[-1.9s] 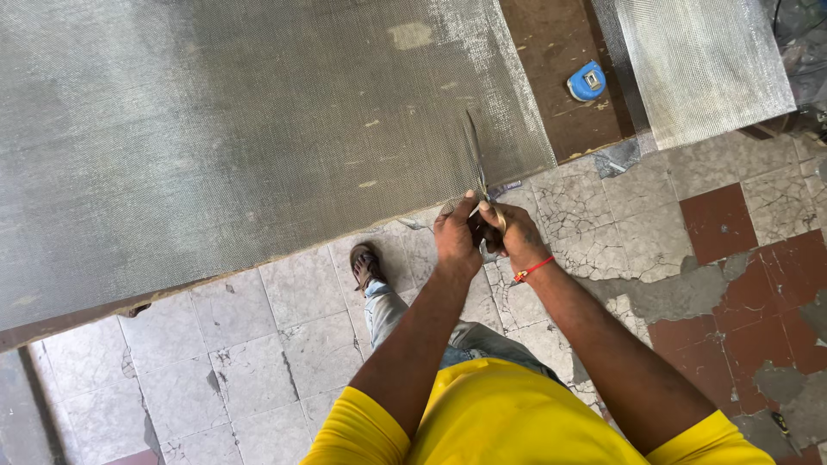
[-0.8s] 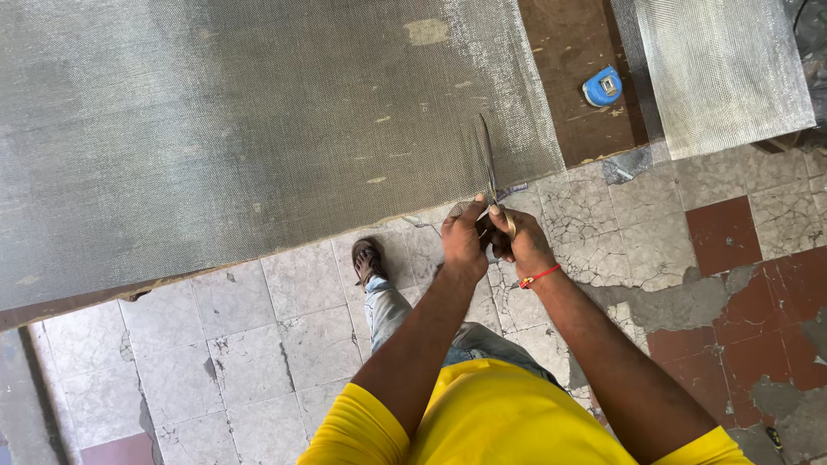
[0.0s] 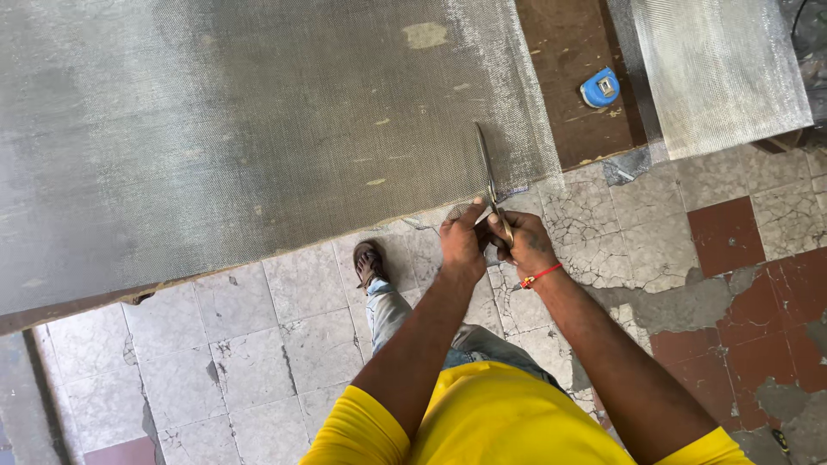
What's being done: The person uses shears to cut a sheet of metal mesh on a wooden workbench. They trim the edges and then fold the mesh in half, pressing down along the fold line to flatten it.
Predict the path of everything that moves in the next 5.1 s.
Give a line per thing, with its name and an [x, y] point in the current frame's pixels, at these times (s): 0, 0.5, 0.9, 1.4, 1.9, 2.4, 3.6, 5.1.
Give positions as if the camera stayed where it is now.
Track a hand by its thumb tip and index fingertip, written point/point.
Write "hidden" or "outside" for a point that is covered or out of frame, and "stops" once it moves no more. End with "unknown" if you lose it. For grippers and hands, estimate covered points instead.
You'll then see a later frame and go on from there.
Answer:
metal shears with brass handles: [494, 198] [485, 195] [523, 240] [410, 199] [25, 326] outside outside outside
large flat metal mesh sheet: [269, 129] [250, 109] stops
left hand: [477, 203]/[481, 208] [462, 191]/[479, 196] [511, 229]/[523, 233] [385, 178]/[411, 181] outside/[28, 325] outside outside outside
right hand: [493, 213]/[490, 234] [495, 251]/[517, 233] [549, 247]/[565, 239] [411, 199]/[423, 201] outside outside outside outside

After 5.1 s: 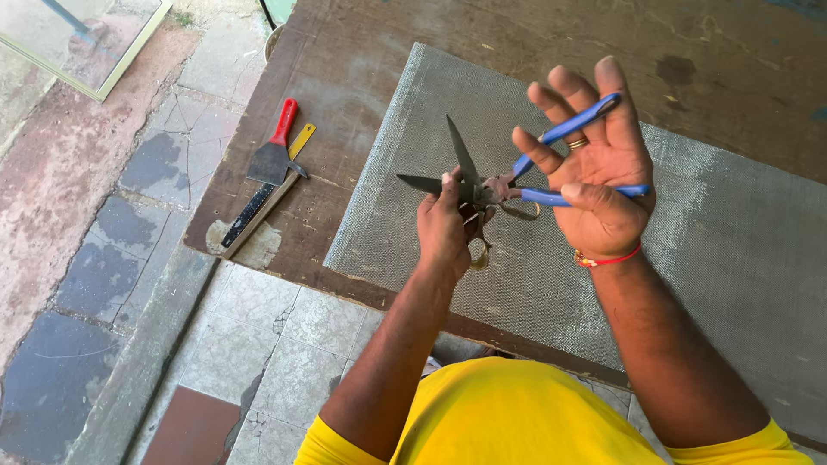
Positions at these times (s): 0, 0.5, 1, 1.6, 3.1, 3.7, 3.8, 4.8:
metal shears with brass handles: [476, 192] [479, 201] [454, 205] [345, 341] outside outside outside outside
large flat metal mesh sheet: [594, 245] [594, 245] [594, 245] [594, 245] [594, 245] [744, 278] [726, 278] [718, 266]
blue-handled pliers: [558, 165] [551, 176] [532, 169] [321, 153] hidden hidden hidden hidden
left hand: [446, 176]/[468, 172] [450, 177]/[474, 177] [422, 194]/[447, 189] [319, 329]/[333, 317] [725, 432]/[717, 432] [766, 439]/[783, 396] [754, 444]/[771, 400] [770, 396]/[763, 390]
right hand: [569, 185]/[606, 68] [564, 196]/[563, 129] [541, 197]/[570, 78] [311, 211]/[285, 209] outside outside outside outside

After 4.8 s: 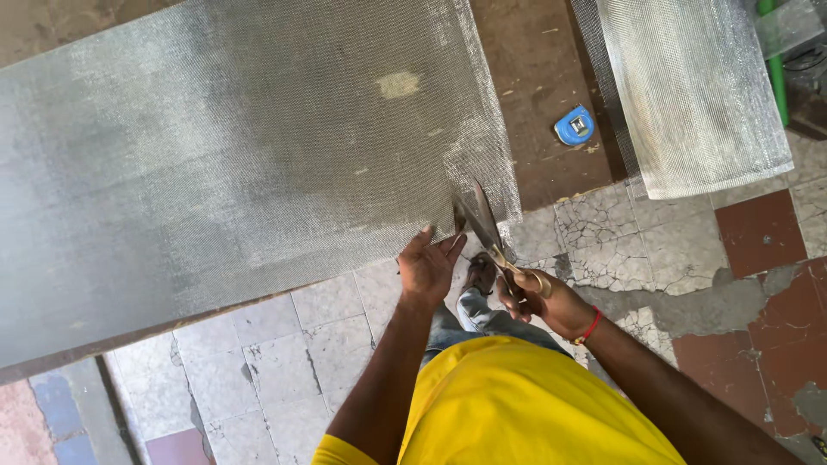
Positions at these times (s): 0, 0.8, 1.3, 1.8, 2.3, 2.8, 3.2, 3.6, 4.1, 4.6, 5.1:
metal shears with brass handles: [498, 252] [470, 195] [470, 196] [466, 194] [455, 167] [450, 152] [450, 147] [445, 114] [446, 111] [443, 104] [428, 71]
large flat metal mesh sheet: [246, 168] [253, 178] [251, 174] [245, 175] [240, 172] [238, 168] [234, 161] [234, 170] [232, 168] [227, 165] [218, 170]
left hand: [426, 231]/[438, 216] [447, 246]/[468, 243] [450, 251]/[463, 243] [449, 249]/[464, 245] [448, 251]/[459, 241] [447, 246]/[454, 240] [452, 241]/[461, 253] [448, 249]/[453, 242] [449, 245]/[457, 241] [447, 240]/[451, 231] [444, 239]/[449, 227]
right hand: [521, 273]/[507, 293] [479, 212]/[467, 226] [471, 215]/[480, 235] [466, 216]/[475, 236] [459, 185]/[460, 204] [451, 168]/[458, 192] [449, 164]/[458, 186] [446, 131]/[445, 145] [443, 127]/[450, 147] [439, 118]/[442, 134] [424, 85]/[427, 102]

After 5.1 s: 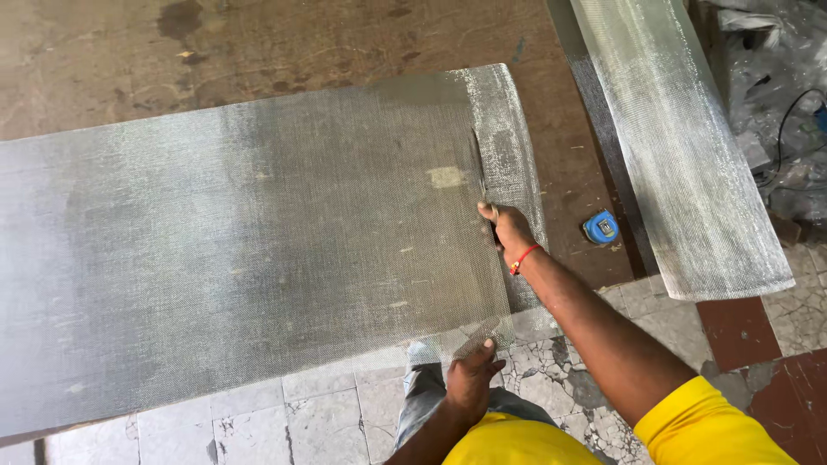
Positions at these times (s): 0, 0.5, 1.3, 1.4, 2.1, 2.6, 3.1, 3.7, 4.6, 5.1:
metal shears with brass handles: [485, 194] [484, 179] [473, 161] [472, 158] [462, 135] [461, 119] [458, 114] [457, 105] [594, 148] [594, 148]
large flat metal mesh sheet: [258, 245] [256, 241] [251, 238] [249, 242] [238, 249] [241, 247] [235, 246] [237, 247] [260, 267] [260, 267]
left hand: [487, 344]/[488, 332] [487, 343]/[489, 336] [485, 340]/[488, 335] [484, 341]/[487, 335] [482, 342]/[484, 338] [484, 350]/[478, 342] [481, 350]/[480, 349] [487, 354]/[489, 354] [480, 360]/[487, 365] [505, 332]/[508, 329]
right hand: [480, 204]/[479, 217] [479, 191]/[482, 206] [472, 176]/[481, 193] [471, 173]/[476, 188] [463, 148]/[465, 165] [460, 133]/[458, 143] [457, 132]/[455, 140] [457, 121]/[460, 133] [556, 287]/[565, 280] [563, 317]/[561, 301]

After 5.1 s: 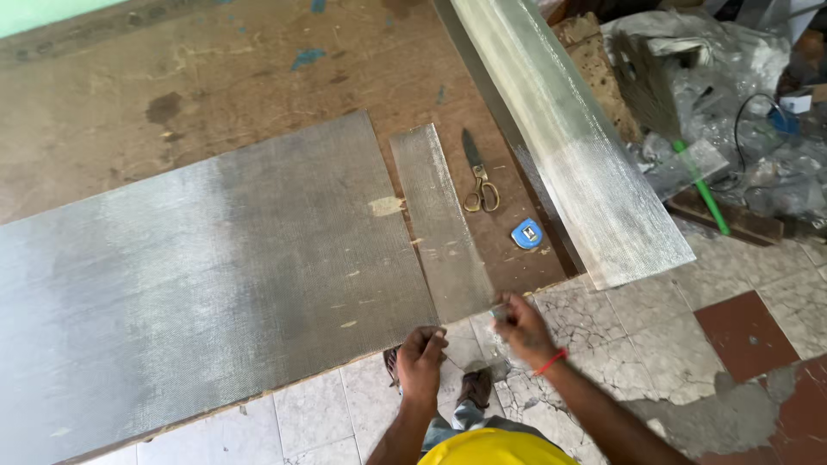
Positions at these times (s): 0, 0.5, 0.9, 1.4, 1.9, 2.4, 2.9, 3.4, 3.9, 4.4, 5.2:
metal shears with brass handles: [478, 174] [478, 174] [478, 174] [500, 225] [459, 222] [433, 334] [405, 394] [410, 386] [411, 379] stops
large flat metal mesh sheet: [213, 284] [213, 284] [213, 284] [229, 258] [191, 237] [247, 234] [295, 251] stops
narrow metal mesh strip: [443, 232] [725, 26] hidden hidden hidden hidden hidden hidden hidden hidden hidden
left hand: [438, 336]/[443, 333] [429, 348]/[433, 350] [390, 381]/[386, 373] [316, 356]/[293, 320] [265, 349]/[238, 308] [307, 380]/[314, 328] [307, 385]/[334, 337] stops
right hand: [491, 323]/[494, 311] [627, 57]/[650, 5] [498, 225]/[508, 199] [533, 256]/[543, 257] [483, 258]/[502, 266] [441, 370]/[434, 373] [387, 414]/[371, 422] [394, 398]/[380, 412] [397, 393]/[384, 410] [398, 390]/[385, 400] [401, 390]/[387, 401]

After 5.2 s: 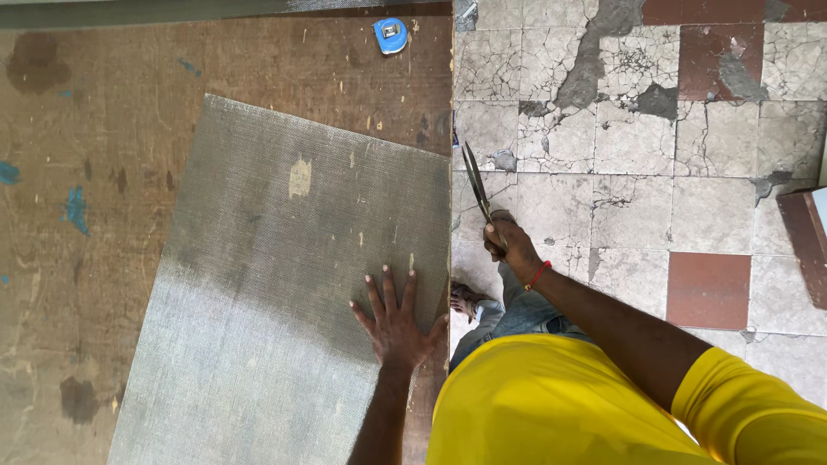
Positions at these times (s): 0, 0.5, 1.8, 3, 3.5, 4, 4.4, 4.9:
metal shears with brass handles: [485, 205] [485, 207] [475, 245] [460, 266] [442, 251] [441, 249] [445, 254] [471, 216]
large flat metal mesh sheet: [284, 304] [282, 304] [186, 338] [197, 349] [201, 356] [205, 355] [206, 361] [183, 387]
left hand: [446, 319]/[409, 273] [445, 321]/[408, 276] [281, 412]/[235, 341] [411, 398]/[372, 347] [413, 402]/[375, 349] [419, 403]/[381, 350] [426, 404]/[385, 353] [350, 347]/[291, 388]
right hand: [489, 224]/[494, 242] [490, 227]/[500, 245] [492, 263]/[491, 279] [487, 272]/[486, 295] [454, 270]/[464, 282] [453, 269]/[469, 280] [456, 276]/[470, 284] [478, 247]/[482, 256]

